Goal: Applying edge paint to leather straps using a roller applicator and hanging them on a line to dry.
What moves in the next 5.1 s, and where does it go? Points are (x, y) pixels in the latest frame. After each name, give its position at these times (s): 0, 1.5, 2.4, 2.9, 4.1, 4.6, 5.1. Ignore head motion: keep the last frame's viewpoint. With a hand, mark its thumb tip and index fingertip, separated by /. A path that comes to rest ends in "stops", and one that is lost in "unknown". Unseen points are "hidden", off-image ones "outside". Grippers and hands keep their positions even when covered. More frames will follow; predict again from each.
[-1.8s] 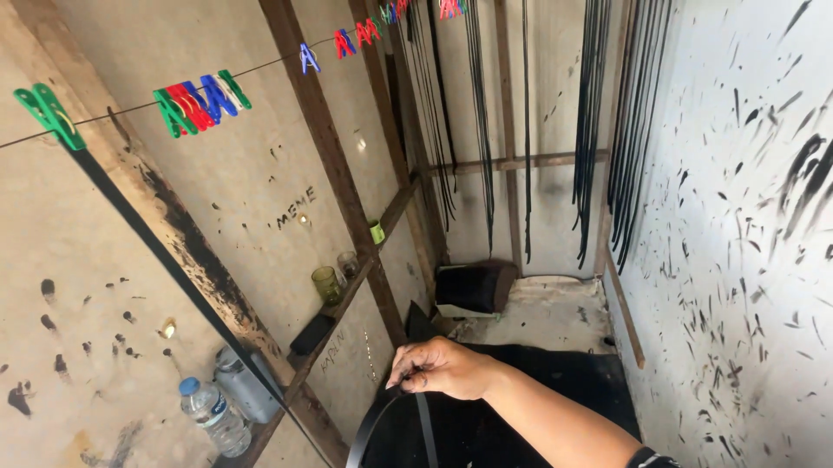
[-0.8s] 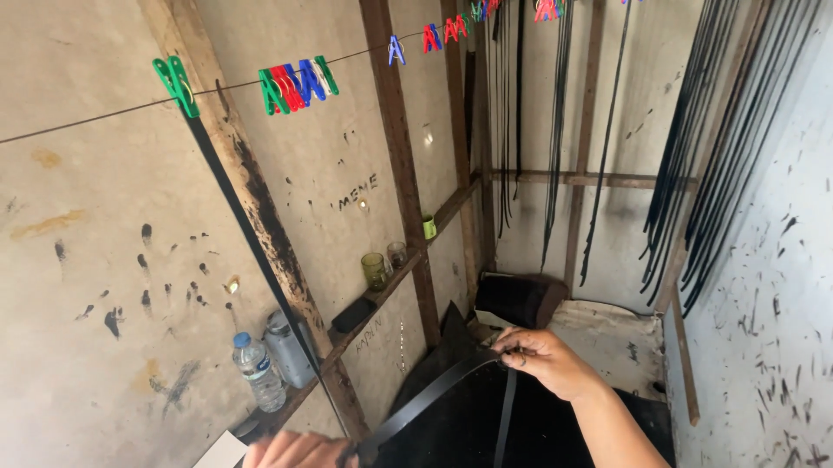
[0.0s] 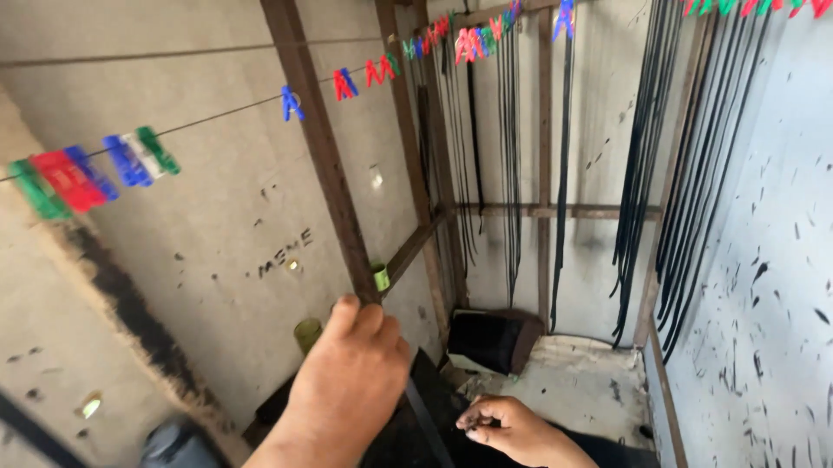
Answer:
black leather strap: (427, 423) (473, 270) (532, 194) (556, 177) (440, 177) (410, 158) (410, 146)
left hand: (393, 361)/(383, 363) (460, 279)/(441, 287) (485, 194)/(482, 185) (515, 163)/(508, 156) (374, 66)/(375, 60) (389, 72)/(389, 70) (396, 48)/(384, 46)
right hand: (471, 429)/(457, 428) (476, 240)/(477, 235) (538, 155)/(540, 151) (558, 140)/(561, 134) (434, 132)/(434, 126) (398, 114)/(396, 110) (394, 94)/(394, 90)

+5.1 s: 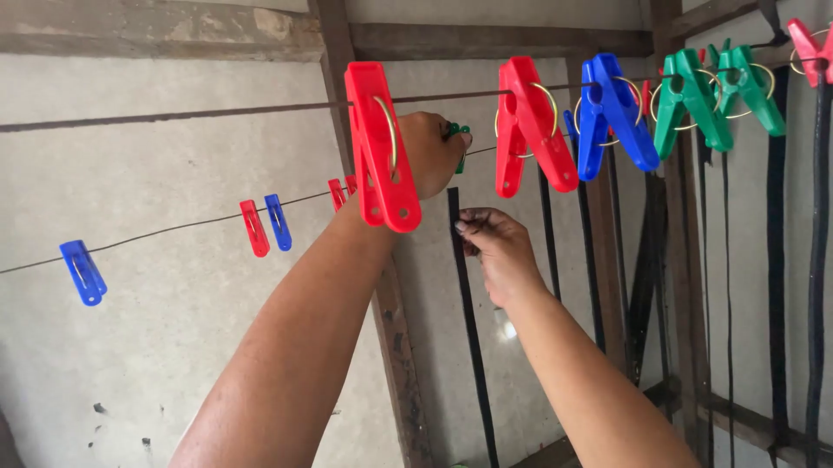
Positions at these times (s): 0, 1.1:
left hand: (461, 142)/(443, 139) (459, 154)/(451, 170)
right hand: (458, 224)/(462, 217) (478, 333)/(481, 306)

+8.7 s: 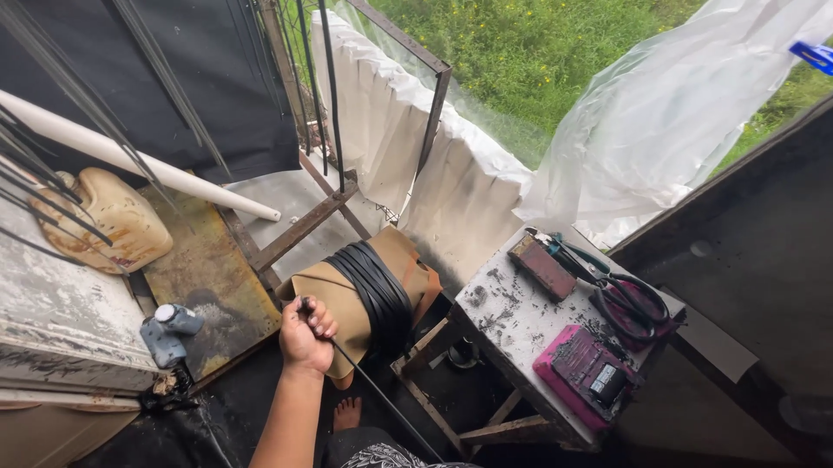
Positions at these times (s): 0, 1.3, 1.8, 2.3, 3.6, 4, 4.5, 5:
black leather strap: (364, 377) (460, 405) (460, 367) (455, 352) (488, 383) (482, 395) (483, 394) (488, 391)
left hand: (297, 295)/(310, 305) (449, 363)/(463, 357) (469, 377)/(457, 365) (465, 363)/(468, 349) (486, 394)/(496, 392) (484, 400)/(496, 396) (484, 399)/(495, 400) (490, 397)/(498, 404)

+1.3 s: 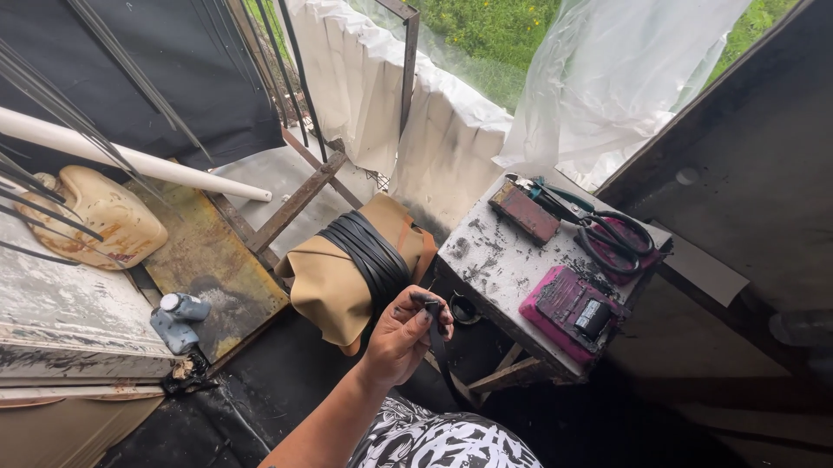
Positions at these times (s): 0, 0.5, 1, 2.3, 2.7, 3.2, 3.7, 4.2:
black leather strap: (440, 351) (439, 315) (434, 302) (462, 326) (459, 339) (460, 337) (465, 334) (469, 331)
left hand: (426, 312)/(440, 306) (448, 323)/(436, 314) (445, 312)/(447, 298) (463, 337)/(473, 334) (463, 344)/(475, 339) (463, 342)/(475, 343) (469, 340)/(477, 346) (476, 336)/(486, 340)

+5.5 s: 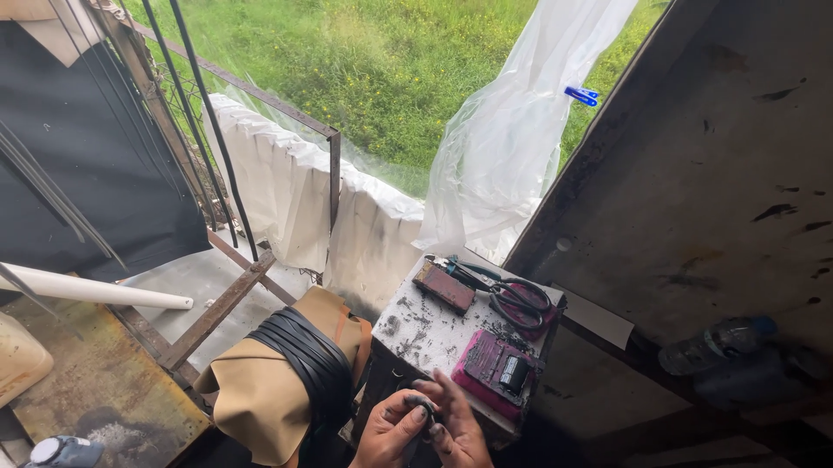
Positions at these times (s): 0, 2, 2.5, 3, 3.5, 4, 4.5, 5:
black leather strap: (423, 408) hidden hidden outside (469, 404) (475, 404) stops
left hand: (423, 409)/(433, 408) outside unknown

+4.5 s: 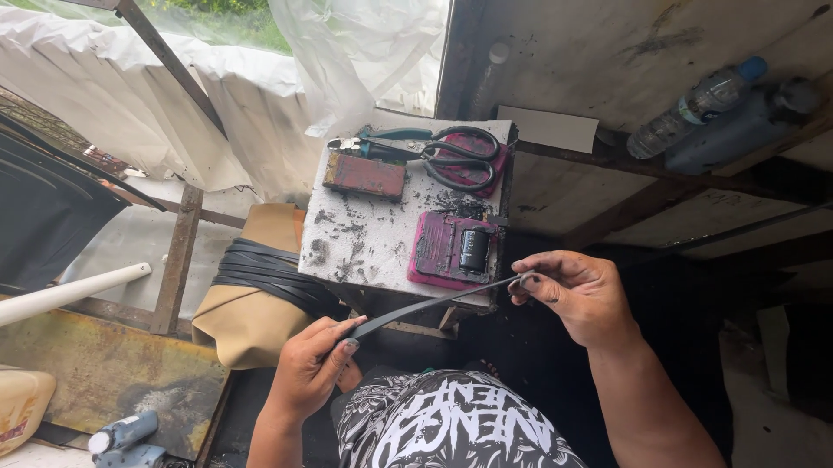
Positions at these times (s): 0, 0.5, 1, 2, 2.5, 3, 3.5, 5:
black leather strap: (432, 302) (428, 302) (405, 304) (412, 226) (412, 233) (453, 241) (517, 253) (411, 235)
left hand: (350, 343)/(361, 317) (345, 330)/(342, 317) (331, 342)/(330, 307) (372, 225)/(370, 219) (366, 226)/(366, 226) (406, 234)/(404, 236) (462, 245)/(459, 247) (358, 233)/(359, 227)
right hand: (528, 282)/(524, 267) (517, 289)/(520, 270) (499, 299)/(499, 285) (473, 231)/(465, 230) (471, 244)/(463, 245) (515, 247)/(506, 250) (579, 262)/(567, 263) (492, 247)/(475, 246)

